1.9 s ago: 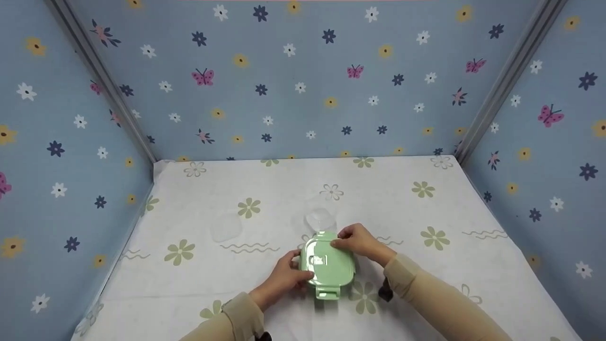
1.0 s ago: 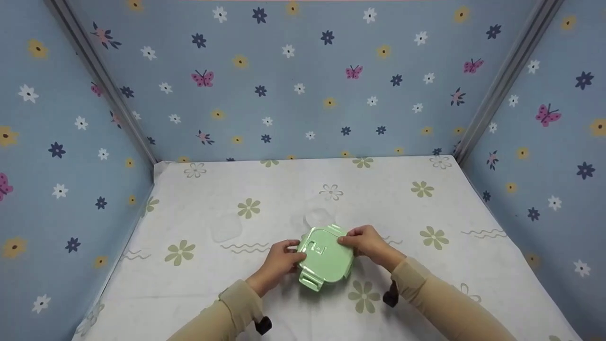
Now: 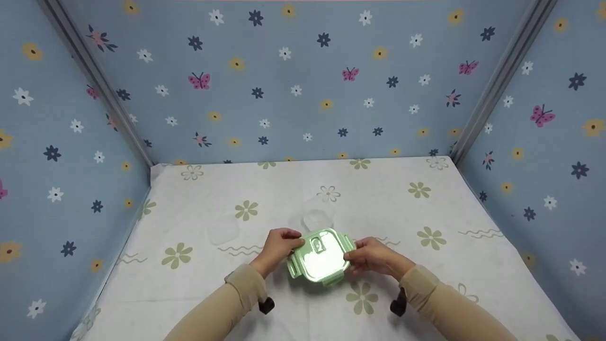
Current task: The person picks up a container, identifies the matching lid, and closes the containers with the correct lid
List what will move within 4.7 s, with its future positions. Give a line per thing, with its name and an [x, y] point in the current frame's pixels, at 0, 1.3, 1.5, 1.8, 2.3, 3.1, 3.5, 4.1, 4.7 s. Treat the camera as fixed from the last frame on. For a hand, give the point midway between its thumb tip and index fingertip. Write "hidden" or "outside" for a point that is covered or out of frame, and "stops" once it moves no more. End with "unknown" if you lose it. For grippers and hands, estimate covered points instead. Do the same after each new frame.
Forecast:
right hand: [338, 253] [339, 259] [339, 259] [338, 250] [337, 235] stops

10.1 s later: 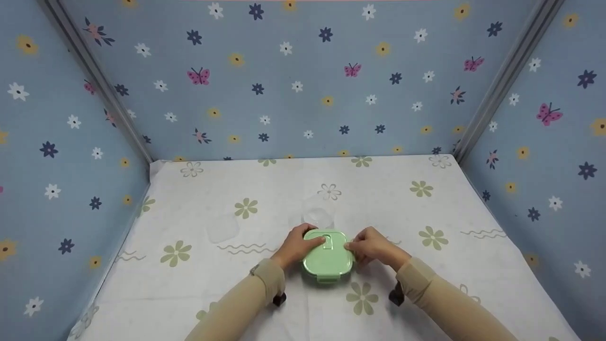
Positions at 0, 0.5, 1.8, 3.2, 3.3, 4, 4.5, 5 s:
left hand: [315, 230] [316, 230] [315, 229] [300, 237] [300, 238] [298, 245] stops
right hand: [341, 245] [339, 245] [339, 244] [324, 229] [323, 229] [320, 232] stops

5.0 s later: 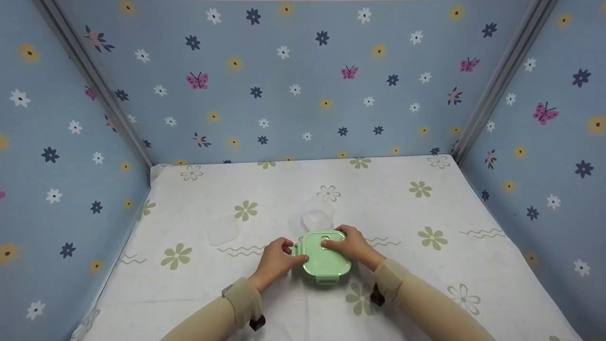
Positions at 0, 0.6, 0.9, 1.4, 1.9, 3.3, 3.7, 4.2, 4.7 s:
right hand: [320, 235] [320, 236] [320, 236] [320, 236] [320, 237] [320, 236] [321, 235] [326, 236] [333, 238]

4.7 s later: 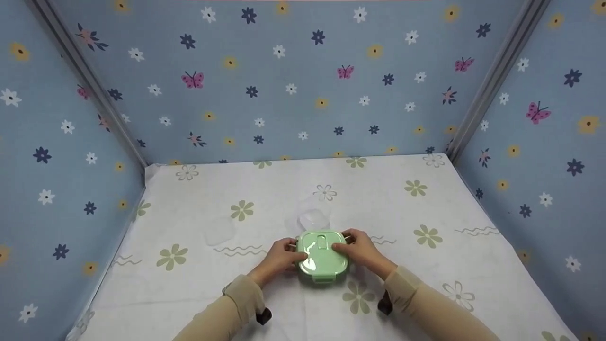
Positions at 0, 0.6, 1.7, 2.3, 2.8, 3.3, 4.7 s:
green lidded food container: [323, 256] [322, 256] [338, 247] [347, 240] [356, 233] [363, 229] [376, 230]
left hand: [298, 246] [298, 247] [312, 237] [323, 231] [331, 223] [338, 217] [350, 220]
right hand: [329, 237] [333, 240] [347, 231] [357, 223] [366, 217] [373, 211] [386, 213]

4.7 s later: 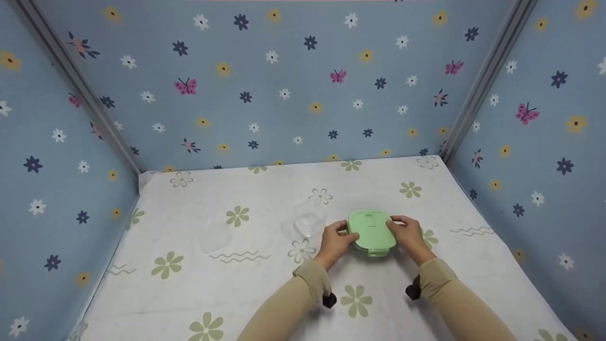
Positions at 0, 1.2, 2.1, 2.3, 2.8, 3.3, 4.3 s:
left hand: [346, 223] [347, 224] [343, 229] [342, 232] [340, 238] [325, 237] [302, 236]
right hand: [381, 215] [381, 216] [381, 216] [381, 215] [381, 216] [380, 206] [367, 202]

